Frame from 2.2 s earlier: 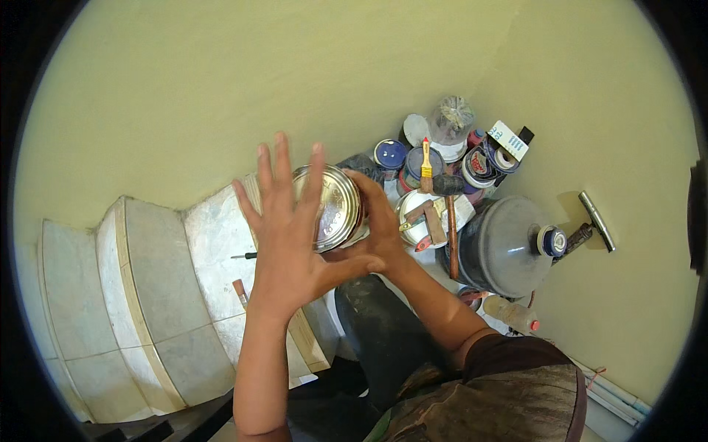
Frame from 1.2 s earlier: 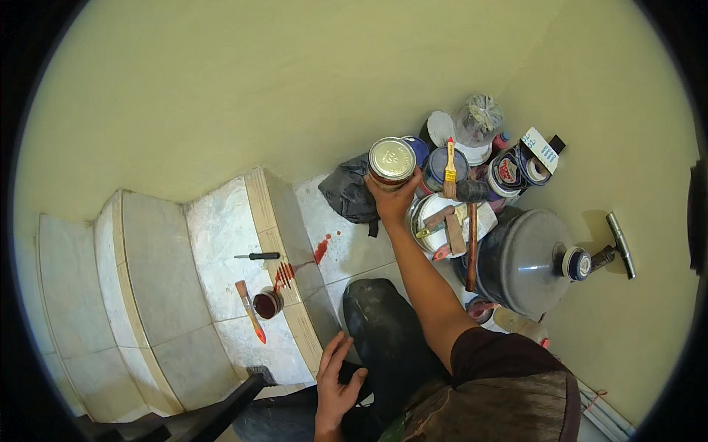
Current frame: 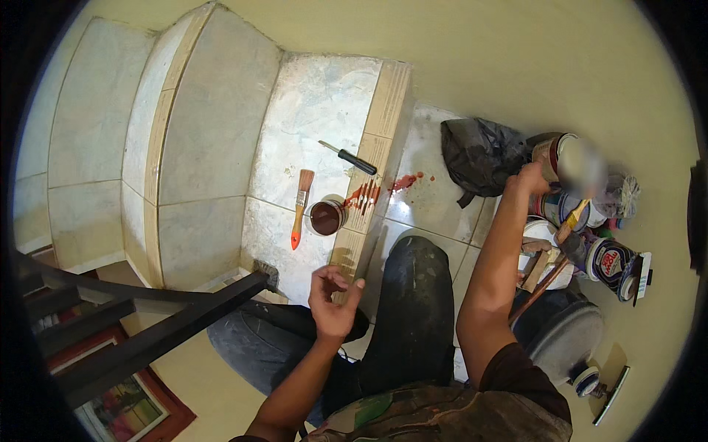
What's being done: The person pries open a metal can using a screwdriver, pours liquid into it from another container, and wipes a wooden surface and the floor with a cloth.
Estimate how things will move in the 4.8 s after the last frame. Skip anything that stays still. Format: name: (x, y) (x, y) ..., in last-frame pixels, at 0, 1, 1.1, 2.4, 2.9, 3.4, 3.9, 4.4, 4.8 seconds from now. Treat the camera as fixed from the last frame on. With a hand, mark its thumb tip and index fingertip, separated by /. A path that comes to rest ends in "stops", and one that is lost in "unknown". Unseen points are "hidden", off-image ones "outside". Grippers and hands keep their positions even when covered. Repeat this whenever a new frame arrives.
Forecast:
black-handled screwdriver: (348, 157) (453, 130) (537, 138) (571, 156) (580, 159) (575, 161) (578, 169) stops
small clear cup of brown paint: (326, 217) (327, 221) (323, 220) (326, 216) (322, 219) (299, 229) (272, 240) (292, 252) (295, 245)
paintbrush with orange-tipped handle: (300, 209) (300, 209) (300, 209) (300, 209) (300, 209) (300, 209) (297, 211) (289, 168) (342, 180)
left hand: (361, 283)/(339, 269) (339, 225)/(301, 208) (341, 225)/(303, 207) (345, 221)/(308, 204) (341, 223)/(313, 208) (320, 233)/(289, 219) (292, 240)/(260, 233) (313, 253)/(280, 246) (315, 247)/(284, 240)
right hand: (543, 151)/(545, 175) (467, 151)/(478, 144) (513, 157)/(523, 154) (574, 165)/(581, 160) (578, 168)/(594, 162) (560, 158)/(575, 150) (320, 213)/(301, 206) (308, 162)/(295, 156) (352, 170)/(357, 151)

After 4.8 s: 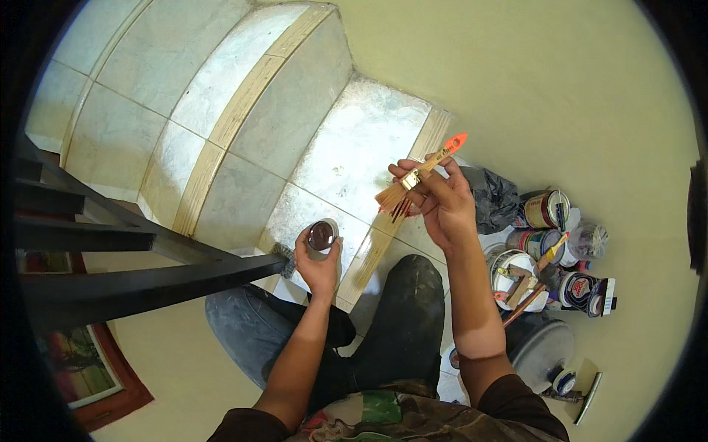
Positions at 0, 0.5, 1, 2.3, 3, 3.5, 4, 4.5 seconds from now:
paintbrush with orange-tipped handle: (421, 172) (430, 197) (448, 302) (301, 356) (320, 378) (337, 365) (341, 366) (343, 354)
orange cloth: hidden hidden hidden outside (437, 310) (412, 156) (402, 207) (434, 211)
left hand: (338, 241)/(311, 229) (350, 260)/(327, 236) (378, 292)/(373, 281) (325, 355)/(321, 361) (331, 382)/(325, 387) (347, 368)/(347, 374) (349, 372)/(349, 376) (358, 361)/(354, 363)
right hand: (426, 169)/(426, 159) (426, 201)/(439, 173) (419, 309)/(468, 285) outside (425, 326)/(441, 314) (402, 175)/(412, 155) (388, 220)/(404, 209) (448, 201)/(444, 196)

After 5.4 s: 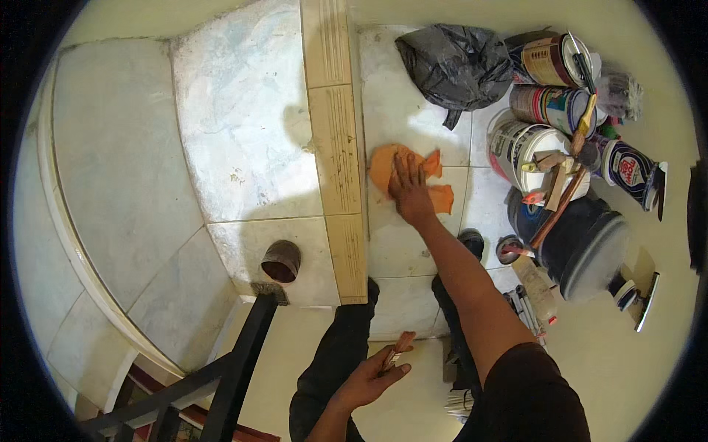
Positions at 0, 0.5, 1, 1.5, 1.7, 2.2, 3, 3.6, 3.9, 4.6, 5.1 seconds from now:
paintbrush with orange-tipped handle: (393, 357) (395, 352) (396, 348) (396, 361) (385, 362) (383, 367) (402, 367) (403, 333) (445, 326) (519, 307) (514, 309)
orange cloth: (405, 175) (394, 194) (365, 163) (342, 177) (347, 144) (346, 149) (412, 174) (428, 212) stops
left hand: (407, 368)/(406, 351) (415, 359)/(412, 340) (414, 353)/(411, 336) (407, 367)/(398, 357) (403, 370)/(382, 360) (408, 373)/(384, 355) (430, 385)/(392, 360) (401, 333)/(413, 307) (434, 335)/(423, 300) (319, 242)/(265, 250) (315, 240)/(274, 238)
right hand: (393, 169)/(394, 151) (385, 205)/(384, 186) (366, 169)/(363, 139) (336, 155)/(349, 130) (348, 118)/(347, 113) (344, 142)/(352, 123) (410, 193)/(400, 174) (438, 344)/(433, 334) (462, 346)/(462, 338) (537, 327)/(532, 322) (539, 330)/(531, 325)

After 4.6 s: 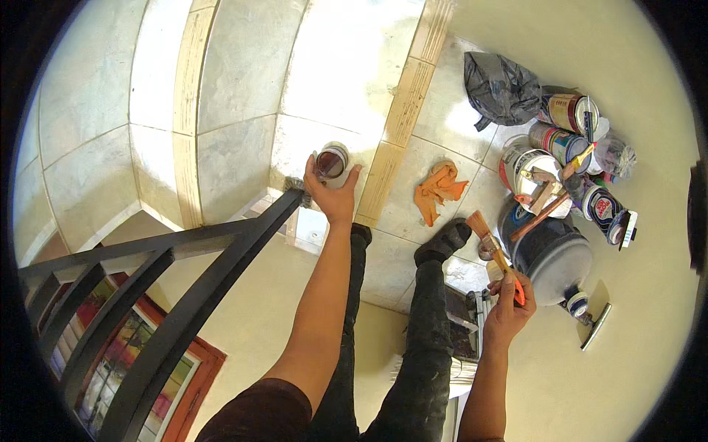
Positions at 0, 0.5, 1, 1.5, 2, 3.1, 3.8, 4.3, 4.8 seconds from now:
small clear cup of brown paint: (331, 161) (334, 165) (340, 249) hidden hidden outside (91, 372) (75, 290) (63, 239)
paintbrush with orange-tipped handle: (497, 255) (494, 249) (576, 316) hidden hidden hidden (84, 349) (73, 256) (63, 226)
left hand: (357, 167)/(312, 156) (357, 162)/(325, 149) (374, 236)/(330, 200) outside unknown
right hand: (507, 275)/(503, 273) (510, 269)/(504, 268) (598, 336)/(585, 331) unknown

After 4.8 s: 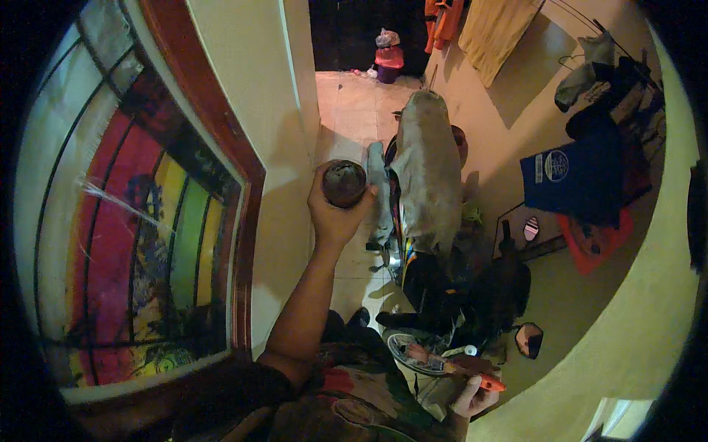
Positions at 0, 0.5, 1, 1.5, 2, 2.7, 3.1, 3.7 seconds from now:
small clear cup of brown paint: (344, 183) (365, 80) (373, 29) (365, 7) outside outside (266, 3) (226, 14)
paintbrush with orange-tipped handle: (461, 371) (468, 212) (461, 106) (427, 31) (401, 19) outside outside (224, 1)
left hand: (371, 187)/(347, 166) (385, 86)/(371, 70) (386, 32)/(377, 25) (375, 8)/(367, 3) outside outside (272, 1)/(263, 1) (232, 12)/(224, 13)
right hand: (471, 376)/(472, 366) (488, 214)/(485, 218) (472, 101)/(471, 109) (435, 25)/(436, 29) (401, 16)/(401, 19) outside outside (222, 1)/(222, 2)

